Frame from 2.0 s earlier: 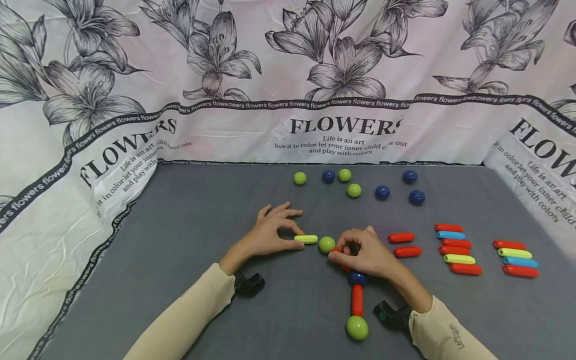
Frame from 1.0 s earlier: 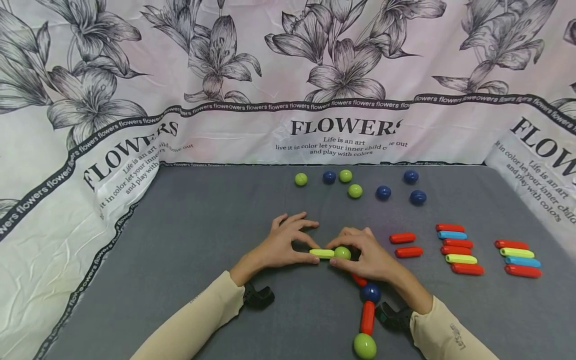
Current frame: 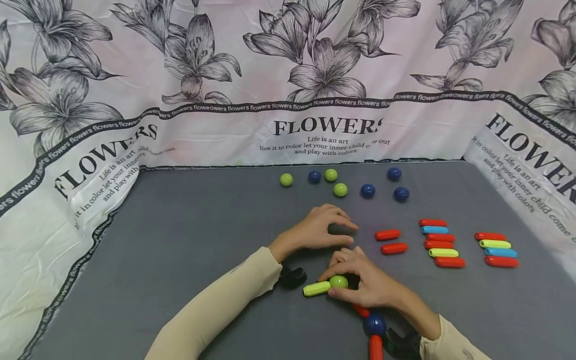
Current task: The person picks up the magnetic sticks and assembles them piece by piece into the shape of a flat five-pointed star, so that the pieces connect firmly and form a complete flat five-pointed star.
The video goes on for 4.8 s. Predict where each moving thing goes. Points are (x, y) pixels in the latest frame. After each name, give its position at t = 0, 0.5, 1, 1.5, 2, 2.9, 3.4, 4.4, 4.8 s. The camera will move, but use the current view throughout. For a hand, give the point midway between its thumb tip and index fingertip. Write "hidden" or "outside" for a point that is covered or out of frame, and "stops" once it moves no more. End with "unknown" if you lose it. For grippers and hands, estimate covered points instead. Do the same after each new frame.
magnetic stick and ball assembly: (374, 325) (375, 327) (374, 328) (365, 307) (342, 260) (325, 264) (324, 259) (323, 255) (323, 255)
yellow magnetic stick: (316, 289) (317, 291) (316, 292) (311, 274) (308, 225) (306, 214) (309, 210) (317, 207) (317, 207)
red magnetic stick: (388, 235) (387, 235) (383, 234) (324, 231) (277, 234) (284, 256) (290, 265) (290, 252) (289, 253)
left hand: (358, 235) (384, 234) (378, 233) (322, 230) (276, 233) (289, 256) (296, 265) (295, 249) (294, 250)
right hand: (328, 285) (329, 288) (328, 288) (325, 269) (321, 223) (323, 267) (323, 258) (330, 249) (330, 249)

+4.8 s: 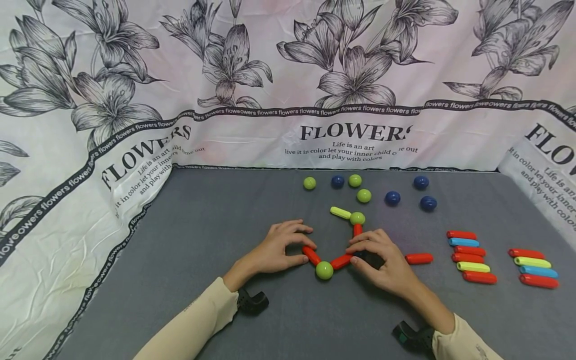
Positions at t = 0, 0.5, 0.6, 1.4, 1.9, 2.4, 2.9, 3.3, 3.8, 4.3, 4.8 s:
magnetic stick and ball assembly: (345, 260) (360, 256) (361, 257) (367, 271) (367, 274) (369, 279) (368, 282) (368, 281) (369, 283) (362, 276) (361, 274)
yellow magnetic stick: (340, 212) (336, 217) (336, 218) (332, 232) (333, 233) (337, 235) (337, 236) (339, 234) (338, 237) (345, 229) (347, 227)
red magnetic stick: (311, 256) (316, 267) (317, 269) (324, 292) (322, 293) (321, 296) (320, 297) (319, 294) (321, 298) (312, 283) (316, 284)
green magnetic ball: (310, 183) (310, 183) (310, 183) (310, 183) (310, 183) (313, 182) (313, 207) (313, 226) (319, 232) (328, 221) (329, 219)
left hand: (316, 253) (320, 265) (321, 268) (326, 288) (316, 216) (320, 183) (320, 208) (319, 227) (326, 233) (331, 249) (332, 297)
right hand: (353, 255) (365, 229) (364, 228) (344, 233) (345, 234) (343, 236) (342, 239) (343, 237) (342, 238) (348, 230) (350, 227)

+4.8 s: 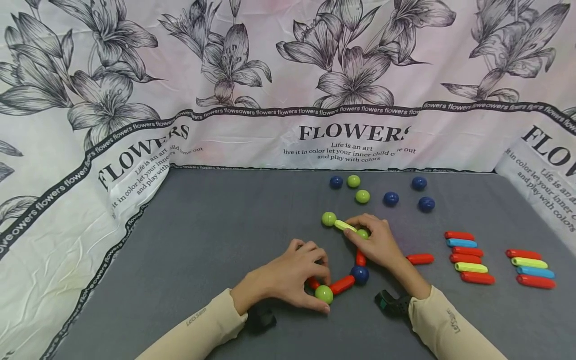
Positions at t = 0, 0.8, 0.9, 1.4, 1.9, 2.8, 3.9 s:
magnetic stick and ball assembly: (360, 274) (312, 266) (307, 264) (289, 259) (280, 261) (276, 262) (274, 265)
yellow magnetic stick: (346, 227) (346, 235) (346, 238) (337, 253) (306, 268) (305, 273) (306, 276)
red magnetic stick: (315, 285) (305, 226) (307, 224) (307, 223) (309, 226) (309, 231) (305, 231)
green magnetic ball: (328, 219) (342, 220) (344, 223) (343, 237) (325, 263) (326, 267) (325, 269)
green magnetic ball: (363, 196) (363, 196) (363, 196) (363, 196) (363, 196) (361, 195) (321, 237)
left hand: (332, 298) (297, 232) (299, 225) (302, 232) (302, 230) (313, 234) (313, 233)
right hand: (349, 227) (352, 238) (353, 237) (342, 235) (324, 259) (361, 199) (327, 236)

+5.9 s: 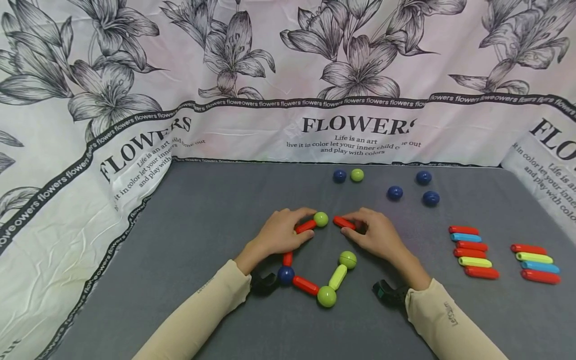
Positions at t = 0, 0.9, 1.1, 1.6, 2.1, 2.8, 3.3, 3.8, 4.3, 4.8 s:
magnetic stick and ball assembly: (286, 275) (286, 272) (286, 266) (292, 274) (297, 284) (321, 236) (313, 241) (311, 239) (314, 236) (310, 242)
yellow magnetic stick: (337, 277) (339, 276) (336, 271) (337, 255) (337, 258) (349, 243) (311, 265) (310, 263) (319, 260) (311, 268)
red magnetic stick: (306, 226) (301, 221) (291, 213) hidden hidden (306, 214) (338, 244) (335, 242) (338, 235) (333, 244)
green magnetic ball: (347, 260) (348, 259) (348, 258) (337, 236) (334, 237) (350, 223) (289, 266) (289, 266) (300, 267) (291, 271)
green magnetic ball: (320, 219) (313, 212) (299, 203) (297, 212) (301, 222) (319, 205) (332, 262) (331, 259) (339, 251) (333, 264)
red magnetic stick: (345, 223) (331, 219) (316, 207) (311, 213) (318, 225) (335, 214) (290, 248) stops
left hand: (320, 222) (314, 214) (302, 207) (307, 213) (318, 227) (307, 208) (307, 203) (309, 208) (302, 200) (303, 201)
right hand: (345, 225) (338, 224) (335, 231) (334, 230) (333, 236) (347, 221) (352, 228) (342, 219) (341, 216) (336, 224)

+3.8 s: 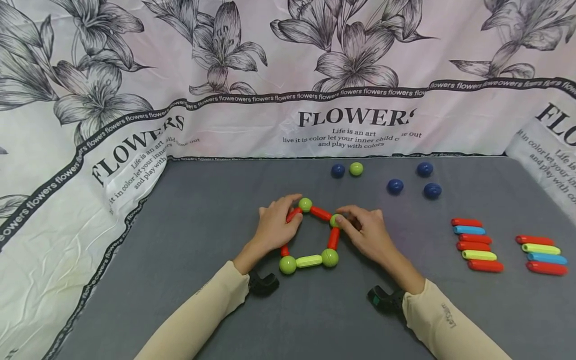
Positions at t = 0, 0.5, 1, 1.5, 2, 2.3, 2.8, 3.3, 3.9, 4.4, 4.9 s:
yellow magnetic stick: (309, 261) (318, 258) (310, 266) (308, 268) (307, 269) (308, 270) (320, 258) (316, 261) (315, 263) (319, 259) (316, 256)
green magnetic ball: (287, 265) (298, 266) (289, 270) (286, 271) (285, 270) (286, 270) (298, 259) (295, 260) (293, 261) (298, 259) (296, 256)
green magnetic ball: (329, 258) (337, 250) (332, 263) (330, 266) (329, 267) (331, 269) (342, 259) (338, 263) (336, 265) (340, 260) (338, 258)
red magnetic stick: (284, 249) (289, 248) (285, 249) (283, 250) (282, 250) (285, 249) (297, 240) (294, 241) (294, 242) (295, 240) (295, 237)
left hand: (307, 205) (299, 198) (300, 199) (300, 200) (293, 210) (294, 213) (308, 211) (308, 212) (307, 212) (306, 211) (306, 206)
right hand: (340, 216) (339, 213) (334, 221) (331, 225) (327, 225) (328, 228) (338, 214) (337, 215) (336, 218) (338, 213) (330, 225)

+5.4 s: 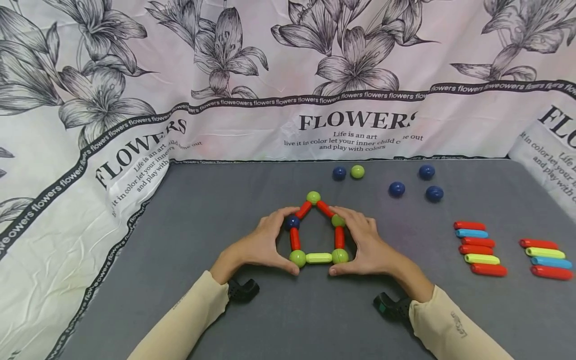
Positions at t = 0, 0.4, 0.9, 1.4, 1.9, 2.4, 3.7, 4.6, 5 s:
magnetic stick and ball assembly: (317, 232) (317, 232) (317, 231) (318, 233) (314, 231) (315, 230) (302, 222) stops
yellow magnetic stick: (319, 258) (319, 258) (319, 257) (319, 259) (314, 257) (321, 258) (309, 250) stops
red magnetic stick: (339, 238) (339, 238) (340, 238) (340, 240) (337, 240) (337, 238) (324, 230) stops
green magnetic ball: (340, 257) (340, 257) (340, 257) (341, 259) (336, 259) (335, 259) (323, 250) stops
red magnetic stick: (295, 239) (295, 239) (295, 239) (295, 240) (294, 241) (292, 230) (280, 225) stops
bunch of red, blue and yellow magnetic sticks: (478, 249) (478, 249) (478, 249) (478, 249) (478, 249) (478, 249) (479, 248) (403, 222) (389, 217)
left hand: (305, 236) (306, 242) (306, 240) (310, 241) (313, 252) (345, 260) (333, 252) stops
right hand: (333, 238) (333, 238) (333, 237) (335, 241) (350, 242) (358, 245) (474, 244) (399, 223) (386, 218)

